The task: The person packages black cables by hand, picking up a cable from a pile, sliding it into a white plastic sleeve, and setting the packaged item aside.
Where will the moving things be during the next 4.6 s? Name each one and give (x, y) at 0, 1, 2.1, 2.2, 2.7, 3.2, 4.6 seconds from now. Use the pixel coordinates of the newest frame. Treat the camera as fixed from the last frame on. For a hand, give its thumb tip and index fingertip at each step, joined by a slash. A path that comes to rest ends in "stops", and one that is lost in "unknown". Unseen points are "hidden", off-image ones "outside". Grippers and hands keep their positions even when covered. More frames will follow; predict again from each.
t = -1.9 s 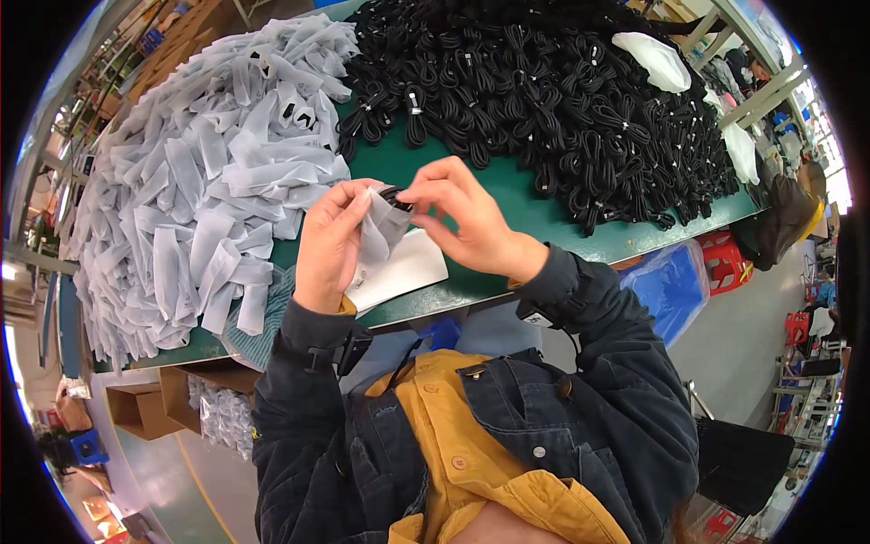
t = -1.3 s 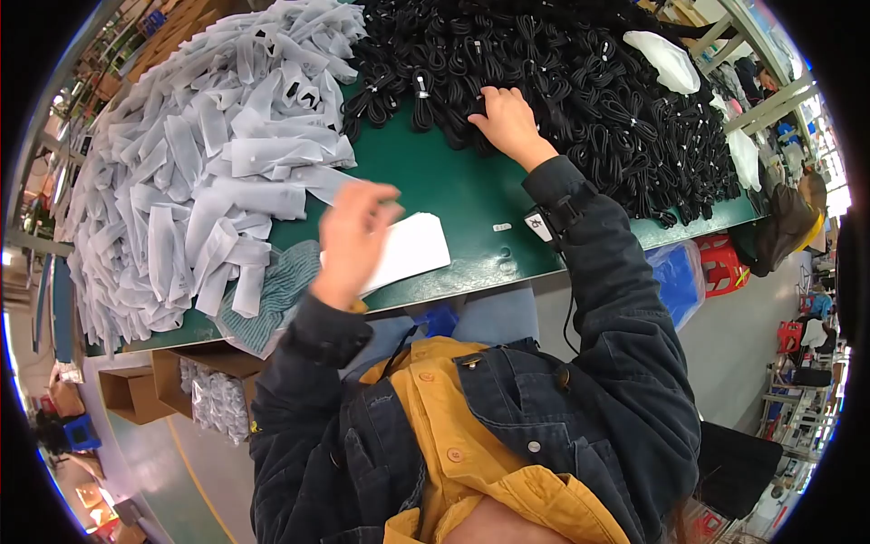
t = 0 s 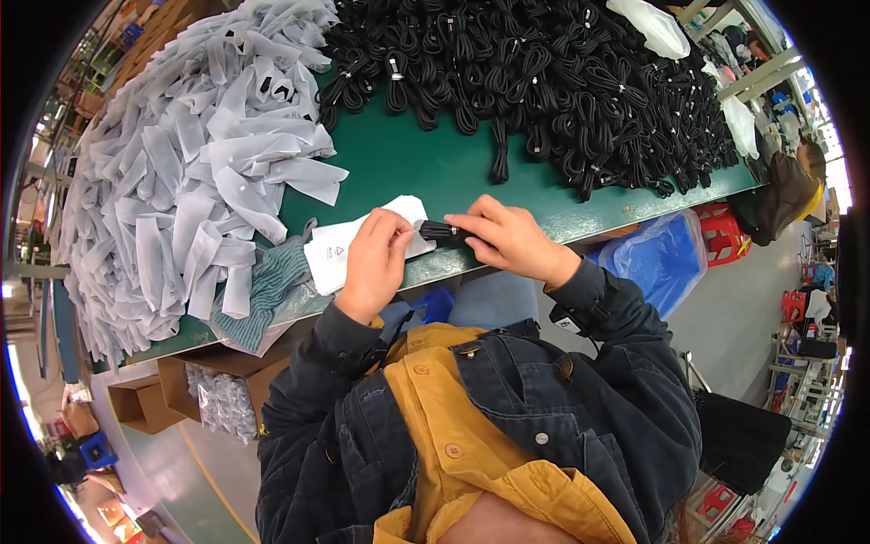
white plastic sleeve: (356, 245) (348, 227) (211, 177) (230, 179) stops
coiled black cable: (499, 150) (499, 150) (495, 150) (487, 158) (455, 201) (456, 218) (418, 207)
white plastic sleeve: hidden hidden (361, 245) (361, 245) (361, 245) (353, 247) (404, 227)
left hand: (403, 233)/(400, 230) (398, 232)/(396, 227) (168, 160)/(170, 152) (168, 160)/(155, 154) (418, 235)/(412, 229) (409, 229)/(403, 228) (392, 207)/(390, 205)
right hand: (474, 240)/(450, 219) (454, 240)/(442, 227) (491, 173)/(497, 150) (488, 178)/(494, 156) (465, 213)/(462, 193) (471, 232)/(458, 206) (432, 215)/(428, 193)

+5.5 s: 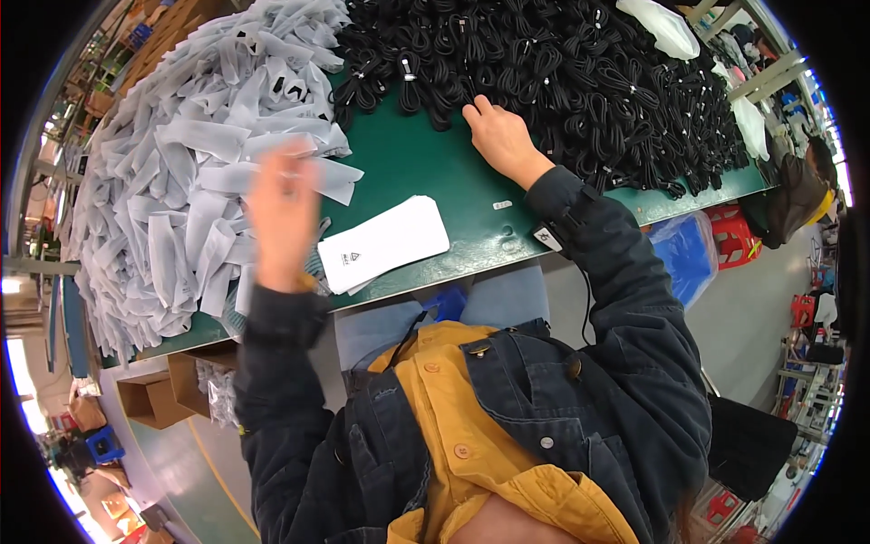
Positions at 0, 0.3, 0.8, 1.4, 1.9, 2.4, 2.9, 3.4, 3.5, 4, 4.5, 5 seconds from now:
coiled black cable: (478, 105) (478, 153) (473, 203) (460, 232) (458, 238) (418, 188) hidden hidden hidden hidden hidden hidden
white plastic sleeve: (383, 243) (383, 243) (360, 253) (359, 253) (382, 219) (405, 212) (259, 134) (269, 133) stops
coiled black cable: hidden hidden hidden hidden hidden hidden hidden hidden hidden (503, 158) (475, 197) (473, 242)
white plastic sleeve: hidden hidden hidden hidden hidden hidden (352, 253) (352, 253) (352, 253) (352, 253) (363, 252) (382, 241)
coiled black cable: hidden hidden hidden hidden hidden hidden hidden (406, 115) (430, 127) (480, 141) (512, 171) (512, 171)
left hand: (281, 162)/(256, 143) (427, 237)/(422, 229) (421, 236)/(415, 234) (417, 231)/(412, 231) (424, 241)/(420, 236) (384, 186)/(384, 187) (267, 163)/(247, 142) (430, 244)/(421, 227) (432, 243)/(422, 231) (422, 238)/(416, 236) stops
right hand: (474, 131)/(476, 121) (499, 178)/(495, 160) (487, 216)/(486, 208) (492, 242)/(479, 225) (478, 247)/(465, 225) (430, 202)/(427, 176) (341, 101)/(330, 88) (422, 146)/(404, 139) (445, 154)/(424, 145) (513, 165)/(505, 139) (501, 208)/(495, 201) (498, 246)/(485, 240)

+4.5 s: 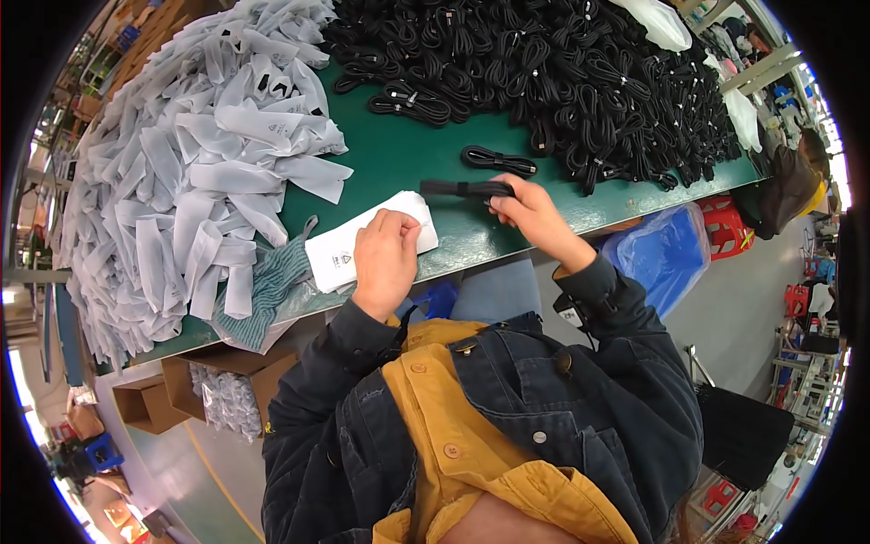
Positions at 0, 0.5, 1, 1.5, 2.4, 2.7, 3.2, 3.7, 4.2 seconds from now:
coiled black cable: (466, 189) (464, 234) (427, 193) (397, 165) hidden hidden hidden hidden hidden
white plastic sleeve: (353, 245) (372, 234) (408, 211) (407, 214) (267, 161) (237, 151) stops
coiled black cable: (498, 162) (498, 162) (498, 162) (498, 162) (493, 161) (473, 178) (452, 212) (450, 224) (457, 222)
white plastic sleeve: hidden hidden hidden hidden (376, 237) (376, 237) (350, 245) stops
left hand: (413, 229)/(408, 224) (417, 231)/(409, 229) (406, 195)/(400, 195) (379, 173)/(379, 171) (285, 153)/(266, 134) (423, 231)/(417, 218) (408, 227)/(403, 225) (403, 225)/(402, 223) (405, 230)/(407, 229)
right hand: (493, 200)/(487, 193) (490, 239)/(477, 232) (446, 216)/(436, 187) (414, 181)/(414, 165) (500, 166)/(501, 150) (481, 190)/(477, 169) (468, 223)/(449, 193) (469, 233)/(444, 211) (467, 232)/(450, 208)

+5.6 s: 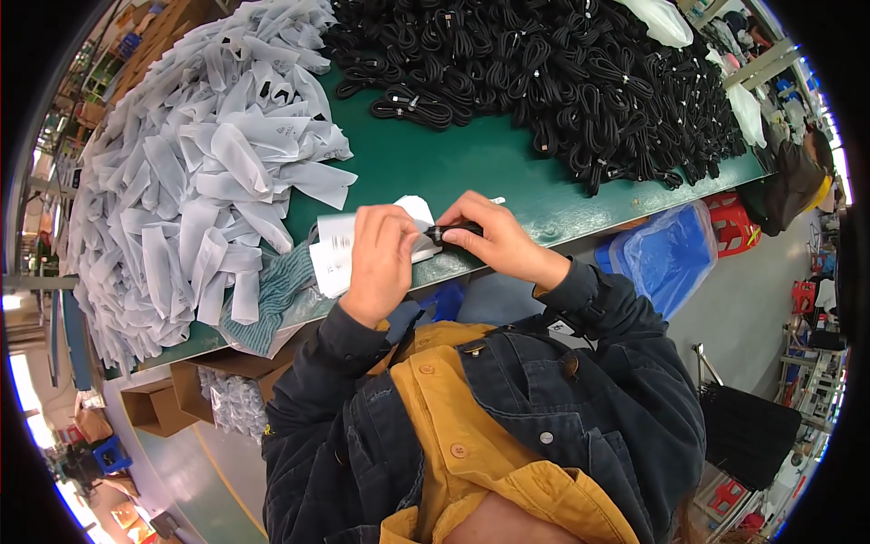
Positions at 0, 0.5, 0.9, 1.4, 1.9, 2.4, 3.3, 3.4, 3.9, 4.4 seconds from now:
coiled black cable: (439, 235) (400, 181) (338, 177) hidden hidden hidden hidden hidden hidden hidden
white plastic sleeve: (356, 235) (385, 215) (344, 218) (382, 198) (226, 114) stops
coiled black cable: hidden hidden hidden hidden hidden (465, 126) (470, 199) (470, 201) (460, 223) (455, 235)
white plastic sleeve: hidden (397, 245) (397, 245) (397, 245) (397, 245) (397, 245) (397, 245) (357, 247) stops
left hand: (411, 230)/(409, 228) (372, 190)/(371, 191) (319, 151)/(339, 146) (342, 163)/(354, 160) (258, 233)/(239, 209) (289, 298)/(282, 298) (422, 234)/(418, 226) (421, 236)/(416, 229) (412, 239)/(409, 236) (402, 233)/(398, 230)
right hand: (446, 240)/(436, 219) (405, 203)/(396, 172) (358, 197)/(344, 171) (371, 152)/(359, 140) (382, 93)/(366, 69) (450, 103)/(438, 86) (473, 207)/(473, 200) (473, 211)/(474, 201) (469, 234)/(466, 214) (468, 244)/(461, 223)

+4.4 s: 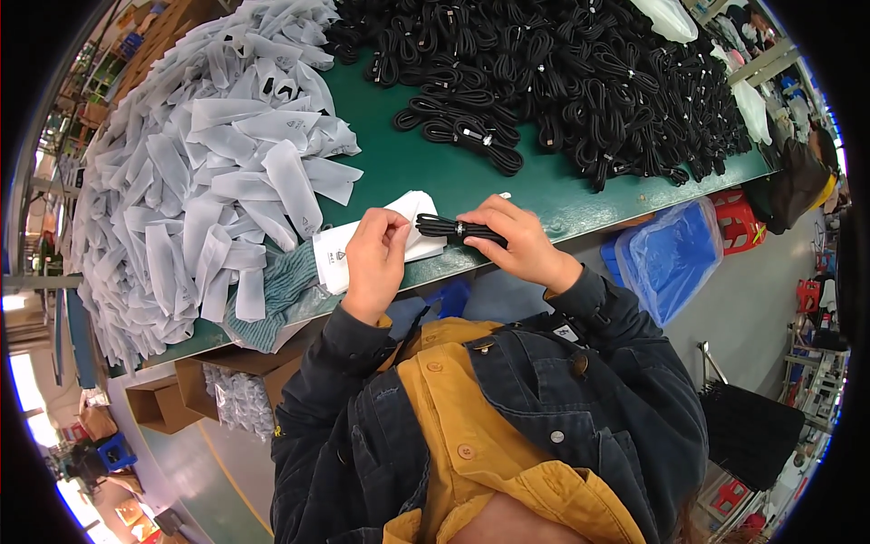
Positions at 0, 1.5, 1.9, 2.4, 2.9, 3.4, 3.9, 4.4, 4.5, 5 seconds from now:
coiled black cable: (459, 230) (389, 211) hidden hidden hidden hidden hidden hidden hidden hidden
white plastic sleeve: (356, 245) (383, 210) (214, 164) (214, 164) (214, 164) (214, 164) (214, 164) hidden hidden hidden
coiled black cable: hidden hidden (499, 149) (467, 203) (457, 225) (449, 227) (388, 224) hidden hidden hidden
white plastic sleeve: hidden hidden (388, 237) (358, 247) (357, 246) (408, 235) (381, 211) (215, 146) stops
coiled black cable: (473, 141) (473, 141) (473, 141) (473, 141) (473, 141) (473, 141) (473, 141) (451, 151) (455, 167) (470, 203)
left hand: (406, 228)/(402, 224) (347, 176)/(356, 172) (346, 203)/(344, 185) (419, 228)/(413, 225) (416, 230)/(409, 226) (410, 223)/(405, 220) (341, 175)/(353, 179) (411, 223)/(403, 208) (428, 232)/(421, 223) (417, 224)/(412, 222)
right hand: (472, 239)/(465, 218) (411, 222)/(404, 195) (497, 161)/(493, 139) (478, 213)/(470, 189) (478, 232)/(465, 211) (452, 248)/(442, 227) (419, 217)/(410, 188) (465, 168)/(464, 145) (468, 177)/(467, 150) (479, 213)/(468, 188)

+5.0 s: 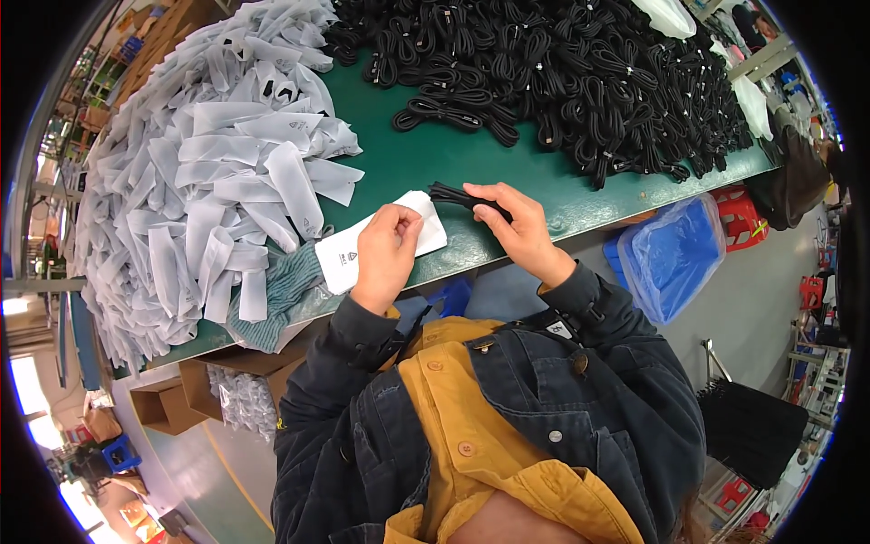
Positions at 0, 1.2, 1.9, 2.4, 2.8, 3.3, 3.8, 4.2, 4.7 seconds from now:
coiled black cable: (469, 203) (396, 196) hidden hidden hidden hidden hidden hidden hidden
white plastic sleeve: (360, 245) (389, 203) hidden hidden hidden hidden hidden hidden hidden
coiled black cable: (446, 116) (446, 116) (450, 136) (459, 183) (470, 210) (465, 239) (426, 199) hidden hidden
white plastic sleeve: hidden hidden (368, 244) (368, 244) (361, 247) (382, 226) (417, 241) (220, 143) hidden
left hand: (417, 224)/(412, 222) (372, 185)/(375, 183) (219, 160)/(212, 150) (427, 231)/(420, 227) (418, 229)/(413, 227) (427, 236)/(424, 233) (395, 204)/(391, 202) (184, 146)/(189, 132) (421, 227)/(417, 221)
right hand: (479, 212)/(468, 188) (415, 217)/(405, 189) (461, 147)/(468, 132) (473, 198)/(471, 185) (487, 220)/(472, 195) (470, 242)/(455, 226) (437, 224)/(431, 188) (426, 136)/(416, 108) (461, 142)/(451, 120)

